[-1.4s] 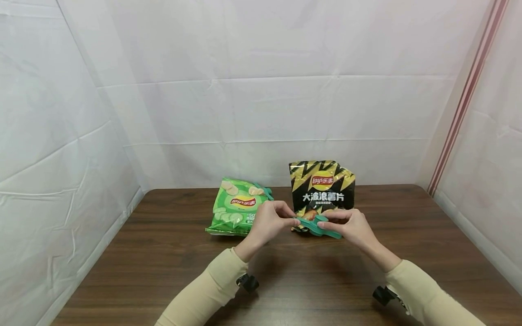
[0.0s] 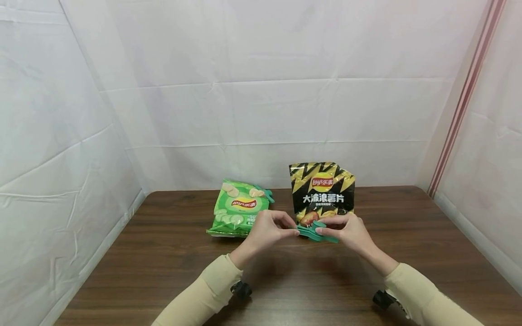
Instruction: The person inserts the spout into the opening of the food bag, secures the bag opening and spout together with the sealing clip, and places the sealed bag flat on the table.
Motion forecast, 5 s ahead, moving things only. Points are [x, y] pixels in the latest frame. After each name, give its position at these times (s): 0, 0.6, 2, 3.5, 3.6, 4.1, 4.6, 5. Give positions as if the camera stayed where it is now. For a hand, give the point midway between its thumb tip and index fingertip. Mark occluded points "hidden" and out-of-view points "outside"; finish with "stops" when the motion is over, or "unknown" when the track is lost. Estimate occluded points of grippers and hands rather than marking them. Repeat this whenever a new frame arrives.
green sealing clip: [315, 235] [315, 243] [317, 255] [322, 255] stops
green plastic spout: [318, 227] [315, 236] [318, 241] [333, 239] [333, 238] [335, 238] [335, 235] [334, 232]
left hand: [291, 227] [289, 233] [291, 246] [295, 256] [295, 258] [295, 260] [294, 246] [290, 225]
right hand: [309, 223] [306, 229] [313, 231] [328, 228] [328, 228] [330, 227] [331, 224] [331, 222]

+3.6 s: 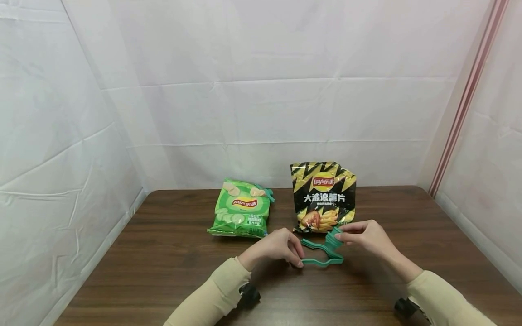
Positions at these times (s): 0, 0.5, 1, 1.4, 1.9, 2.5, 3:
green plastic spout: [334, 238] [336, 237] [336, 235] [336, 232] [337, 229] [339, 226] [341, 224]
left hand: [296, 257] [296, 259] [295, 245] [291, 225] [286, 194] [286, 170] [289, 171]
right hand: [329, 227] [331, 227] [332, 224] [332, 222] [333, 220] [335, 217] [337, 214]

